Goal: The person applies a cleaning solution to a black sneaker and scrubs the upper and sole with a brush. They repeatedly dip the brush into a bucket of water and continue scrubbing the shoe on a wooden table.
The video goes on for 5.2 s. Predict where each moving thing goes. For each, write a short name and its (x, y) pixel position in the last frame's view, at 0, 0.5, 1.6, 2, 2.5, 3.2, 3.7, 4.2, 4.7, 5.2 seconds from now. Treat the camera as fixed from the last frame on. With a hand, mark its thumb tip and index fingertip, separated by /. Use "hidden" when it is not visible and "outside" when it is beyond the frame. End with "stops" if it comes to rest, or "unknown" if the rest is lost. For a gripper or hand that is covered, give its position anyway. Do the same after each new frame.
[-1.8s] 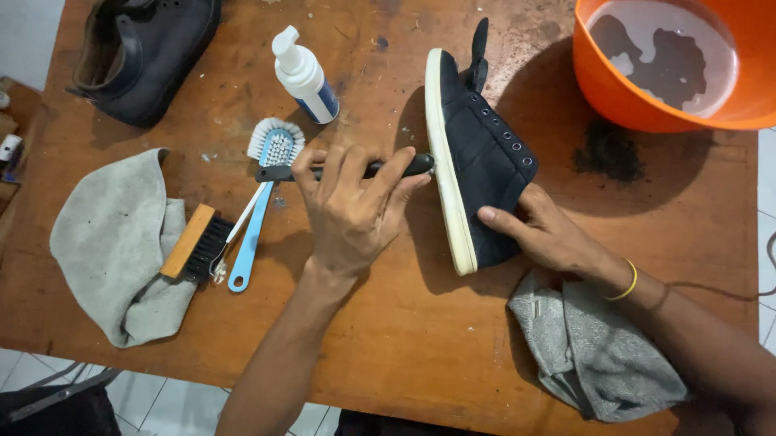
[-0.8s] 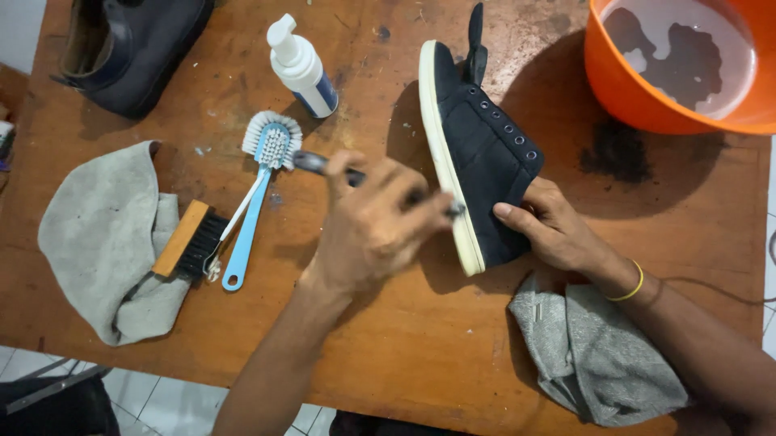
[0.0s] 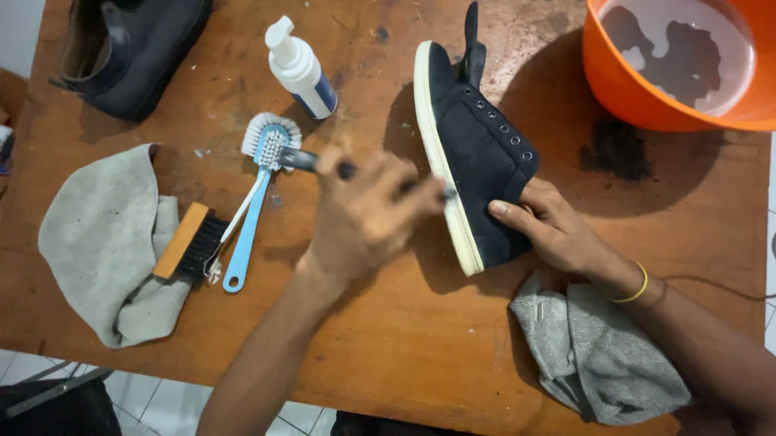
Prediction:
slim black-handled brush: (369, 176) (360, 167) (385, 202) (373, 188) (353, 160) (359, 160) (366, 168) (356, 162) (378, 193) (335, 136)
left hand: (451, 193)/(442, 188) (446, 189)/(435, 172) (461, 240)/(463, 210) (446, 223)/(445, 197) (434, 164)/(432, 155) (437, 179)/(433, 165) (442, 199)/(440, 179) (431, 191)/(431, 167) (447, 232)/(447, 207) (421, 143)/(409, 117)
right hand: (495, 205)/(521, 224) (494, 204)/(515, 224) (493, 206)/(482, 206) (491, 206)/(500, 223) (490, 207)/(505, 224) (491, 205)/(487, 213) (490, 207)/(506, 225) (488, 209)/(523, 229) stops

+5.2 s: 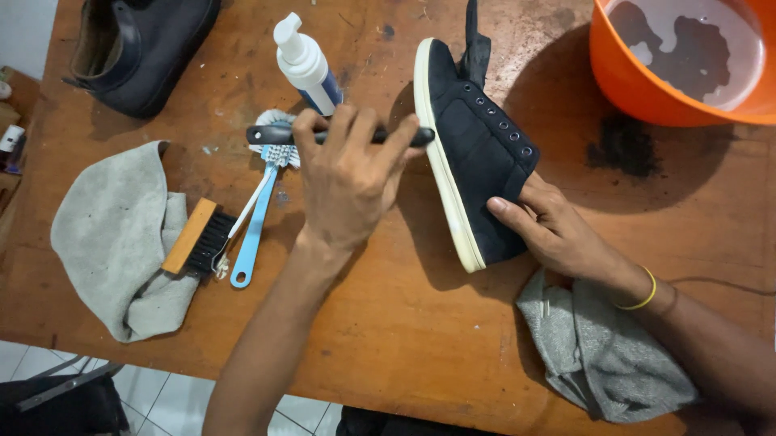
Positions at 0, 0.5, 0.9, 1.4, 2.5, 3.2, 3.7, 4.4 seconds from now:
slim black-handled brush: (341, 136) (391, 197) (342, 133) (389, 191) (356, 160) (391, 201) (350, 153) (390, 201)
left hand: (426, 142)/(414, 116) (453, 239)/(455, 216) (423, 140)/(411, 112) (461, 229)/(458, 203) (433, 172)/(424, 148) (452, 242)/(454, 224) (432, 155)/(418, 131) (451, 236)/(453, 215)

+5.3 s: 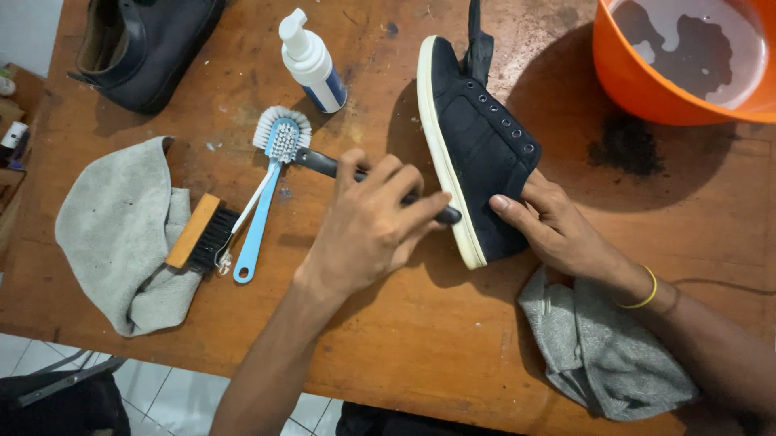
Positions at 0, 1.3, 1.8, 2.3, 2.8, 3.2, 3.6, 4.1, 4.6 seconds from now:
slim black-handled brush: (378, 187) (380, 195) (345, 157) (388, 205) (347, 147) (367, 197) (378, 216) (365, 197) (383, 239)
left hand: (439, 219)/(446, 199) (437, 231)/(445, 212) (414, 161)/(410, 136) (443, 245)/(451, 227) (419, 154)/(415, 121) (425, 181)/(433, 168) (449, 226)/(442, 199) (430, 188)/(446, 172) (429, 236)/(463, 224)
right hand: (498, 201)/(536, 221) (492, 222)/(481, 214) (492, 221)/(498, 225) (493, 220)/(482, 212) (491, 221)/(488, 218) (494, 220)/(497, 222) (495, 218)/(495, 217) (493, 214)/(516, 230) (500, 213)/(501, 220)

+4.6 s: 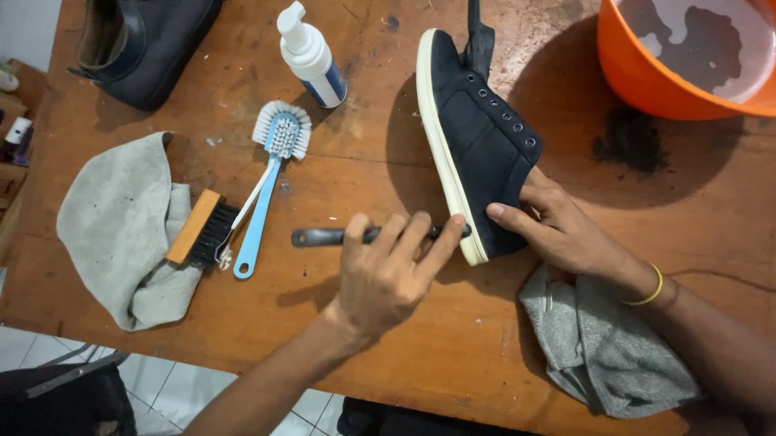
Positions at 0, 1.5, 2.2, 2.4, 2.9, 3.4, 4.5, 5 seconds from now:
slim black-handled brush: (381, 235) (388, 245) (384, 233) (376, 216) (362, 179) (369, 200) (351, 144) (389, 246)
left hand: (427, 232)/(462, 220) (436, 243)/(471, 227) (432, 230)/(463, 213) (419, 211)/(461, 197) (424, 171)/(447, 154) (423, 199)/(451, 182) (419, 138)/(432, 115) (434, 244)/(473, 229)

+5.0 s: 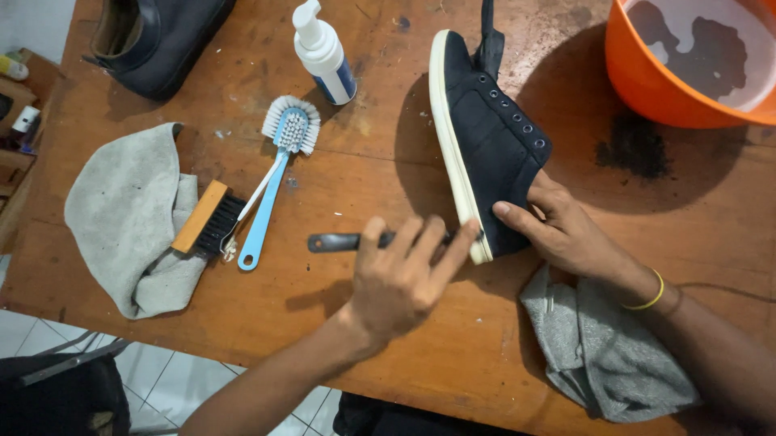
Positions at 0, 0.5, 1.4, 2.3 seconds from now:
slim black-handled brush: (395, 240) (363, 122) (390, 230) (392, 243)
left hand: (439, 239)/(479, 225) (426, 115)/(443, 95) (440, 226)/(475, 212) (447, 239)/(475, 225)
right hand: (510, 212)/(501, 213) (510, 213)/(506, 216) (514, 209)/(510, 216) (498, 207)/(485, 198)

